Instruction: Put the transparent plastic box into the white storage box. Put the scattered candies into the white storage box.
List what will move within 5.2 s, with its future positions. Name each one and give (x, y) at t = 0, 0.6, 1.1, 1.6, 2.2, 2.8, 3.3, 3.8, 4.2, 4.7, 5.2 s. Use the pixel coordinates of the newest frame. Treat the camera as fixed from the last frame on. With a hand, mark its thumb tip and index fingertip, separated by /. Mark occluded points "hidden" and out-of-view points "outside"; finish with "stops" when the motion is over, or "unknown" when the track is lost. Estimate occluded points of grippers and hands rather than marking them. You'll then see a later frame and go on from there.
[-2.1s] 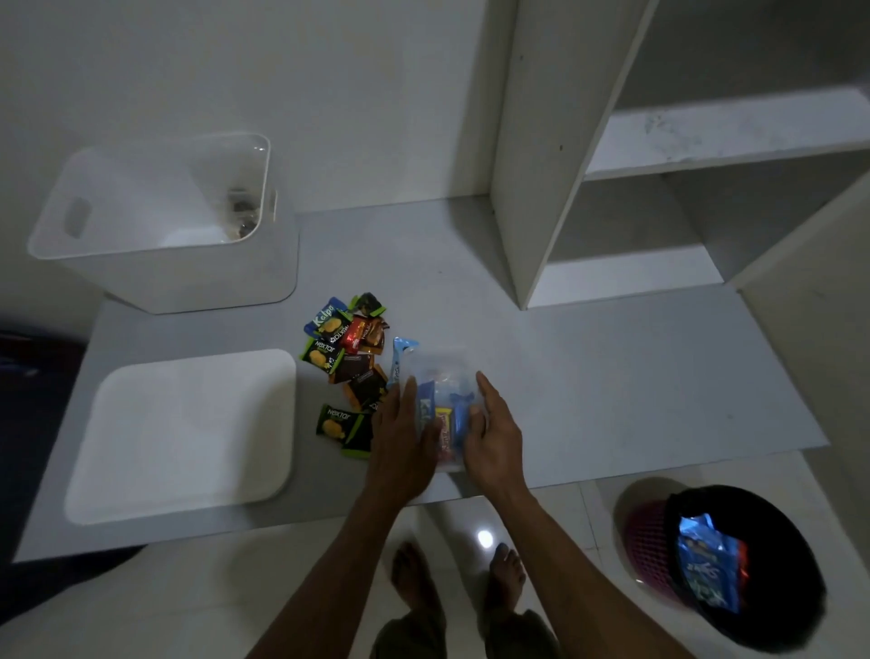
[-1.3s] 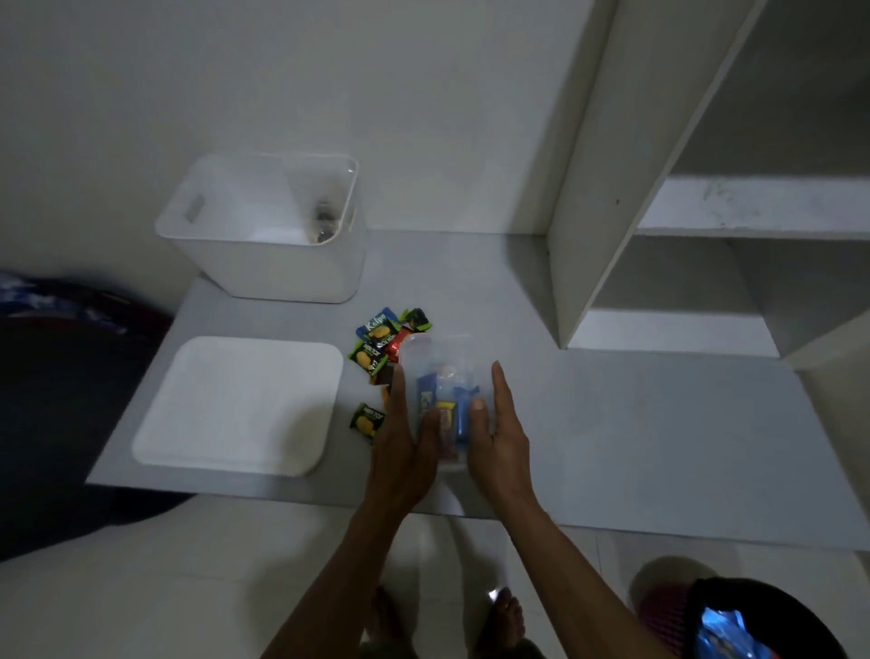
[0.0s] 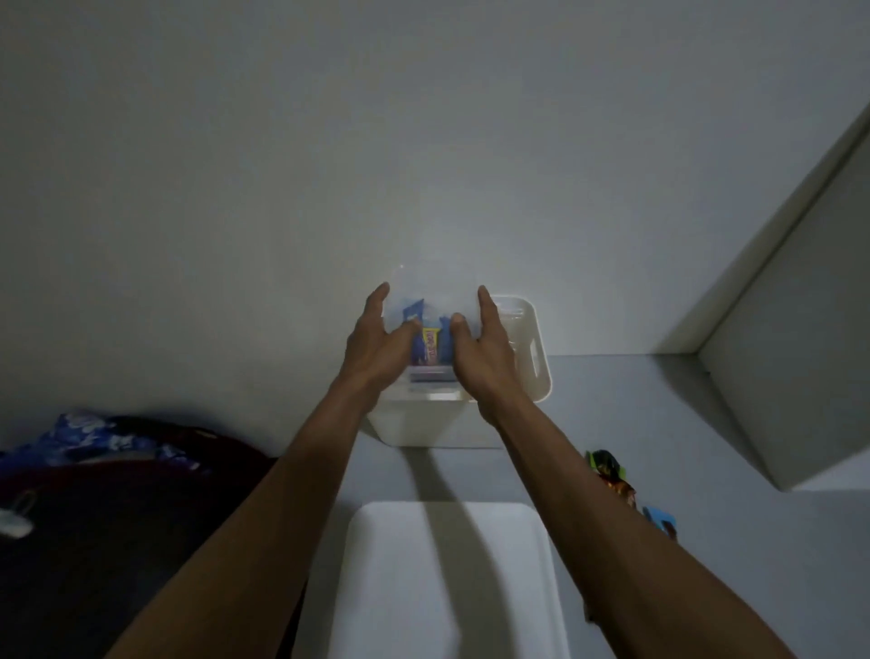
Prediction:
transparent plastic box with snacks: (431, 330) (418, 374) (415, 379) (415, 374) (413, 363) stops
handful of dark candy packets: (590, 523) (590, 523) (590, 523) (590, 523) (590, 523) (590, 523) (590, 506) (603, 514) (602, 512) (609, 532) (598, 504)
handful of black, green and light blue candy packets: (664, 603) (664, 603) (664, 603) (664, 603) (664, 603) (664, 603) (655, 554) (666, 533) (667, 525) (657, 516) (684, 491)
left hand: (414, 320)/(386, 283) (409, 366)/(388, 338) (411, 375)/(384, 338) (415, 357)/(390, 331) (484, 417)/(465, 390) (620, 539)/(587, 508) (621, 523)/(593, 489) (631, 528)/(606, 509) (631, 522)/(604, 492) (641, 529)/(617, 514) (619, 489)/(600, 484)
right hand: (458, 312)/(484, 284) (429, 359)/(449, 339) (423, 372)/(447, 347) (418, 368)/(439, 342) (582, 414)/(590, 396) (653, 613)/(686, 562) (639, 575)/(658, 540) (666, 543)/(676, 519) (657, 533)/(685, 492) (666, 520)/(670, 504) (710, 494)/(700, 472)

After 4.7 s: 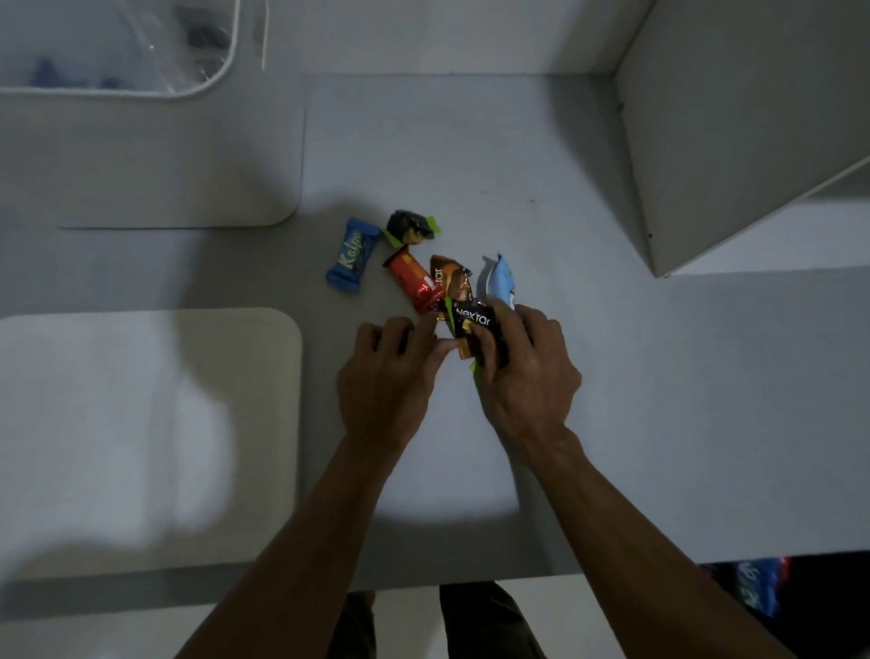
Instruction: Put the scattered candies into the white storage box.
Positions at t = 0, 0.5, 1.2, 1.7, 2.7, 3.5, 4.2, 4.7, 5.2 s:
handful of dark candy packets: (397, 347) (343, 309) outside (52, 69) hidden hidden hidden hidden hidden
handful of black, green and light blue candy packets: (485, 321) (503, 284) outside (180, 100) (190, 87) stops
handful of blue and green-black candy packets: (377, 245) (377, 245) (377, 245) (377, 245) (377, 245) (387, 208) (378, 217) (366, 220) (361, 246)
handful of red and brown candy packets: (428, 280) (428, 280) (428, 280) (428, 280) (428, 280) (452, 224) (420, 210) (416, 210) (454, 208)
left hand: (443, 341)/(418, 321) (375, 284)/(357, 277) outside outside (392, 309)/(360, 256) (418, 226)/(398, 222) (400, 221)/(385, 224) (386, 220)/(373, 226) (373, 242)/(364, 232)
right hand: (484, 326)/(498, 304) (523, 286)/(522, 249) outside outside (423, 304)/(471, 251) (455, 236)/(477, 204) (435, 220)/(443, 211) (434, 215)/(445, 224) (459, 238)/(468, 240)

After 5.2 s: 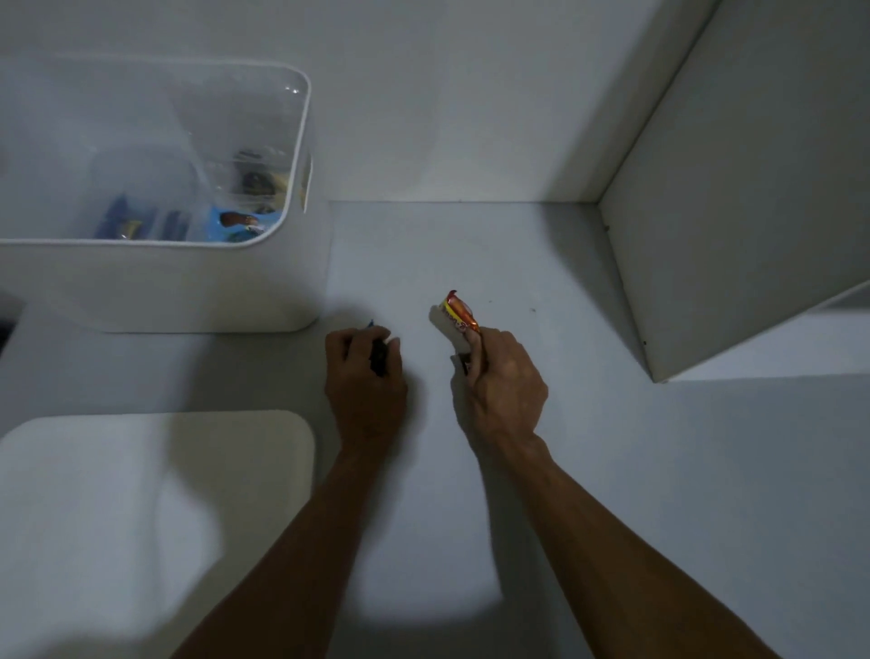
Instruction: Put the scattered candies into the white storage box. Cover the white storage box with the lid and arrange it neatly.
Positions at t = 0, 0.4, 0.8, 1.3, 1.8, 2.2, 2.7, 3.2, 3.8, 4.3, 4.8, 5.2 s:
white storage box lid: (147, 537) (147, 537) (147, 537) (147, 537) (147, 537) (147, 537) (147, 537) (113, 554) (8, 624) outside (26, 134) (103, 146)
handful of blue and green-black candy packets: (377, 352) (307, 225) outside (75, 199) hidden hidden hidden hidden hidden hidden hidden hidden
handful of red and brown candy packets: (462, 317) (452, 203) (191, 103) (208, 226) (208, 226) hidden hidden hidden hidden hidden hidden hidden
left hand: (388, 348)/(380, 339) (341, 204)/(317, 189) (33, 39)/(4, 19) outside/(52, 58) outside outside outside (15, 594)/outside outside outside outside (13, 148)/outside
right hand: (468, 346)/(476, 347) (477, 221)/(469, 239) (180, 80)/(219, 139) (190, 38)/(208, 97) (116, 8)/(197, 4) (106, 406)/(193, 328) (171, 612)/(265, 536) (191, 582)/(286, 523) outside/(240, 607) outside/(109, 402) (85, 134)/(246, 107) (169, 132)/(281, 117)

